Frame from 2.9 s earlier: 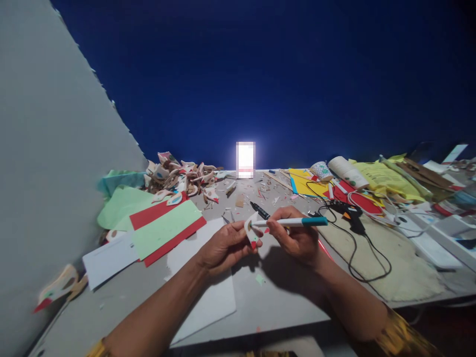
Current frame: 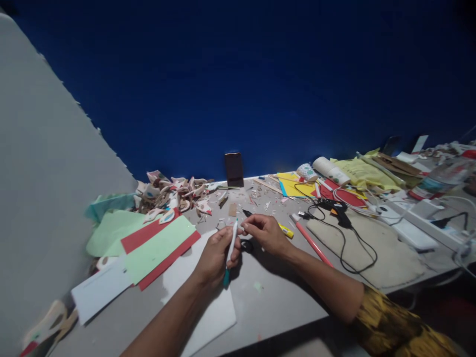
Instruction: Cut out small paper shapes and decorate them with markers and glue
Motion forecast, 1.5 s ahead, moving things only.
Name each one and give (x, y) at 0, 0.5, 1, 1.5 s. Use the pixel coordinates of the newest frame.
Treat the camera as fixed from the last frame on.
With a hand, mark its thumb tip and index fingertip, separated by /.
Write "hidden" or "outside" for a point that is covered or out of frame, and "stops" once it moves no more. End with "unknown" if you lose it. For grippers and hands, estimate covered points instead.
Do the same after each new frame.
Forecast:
white marker with teal cap: (231, 252) (235, 247) (229, 240) (227, 230)
left hand: (237, 228)/(241, 234) (243, 231)/(243, 236) (232, 225)/(236, 235) (225, 224)/(234, 236)
right hand: (243, 226)/(242, 231) (249, 226)/(244, 225) (244, 178)/(249, 176) (236, 174)/(244, 172)

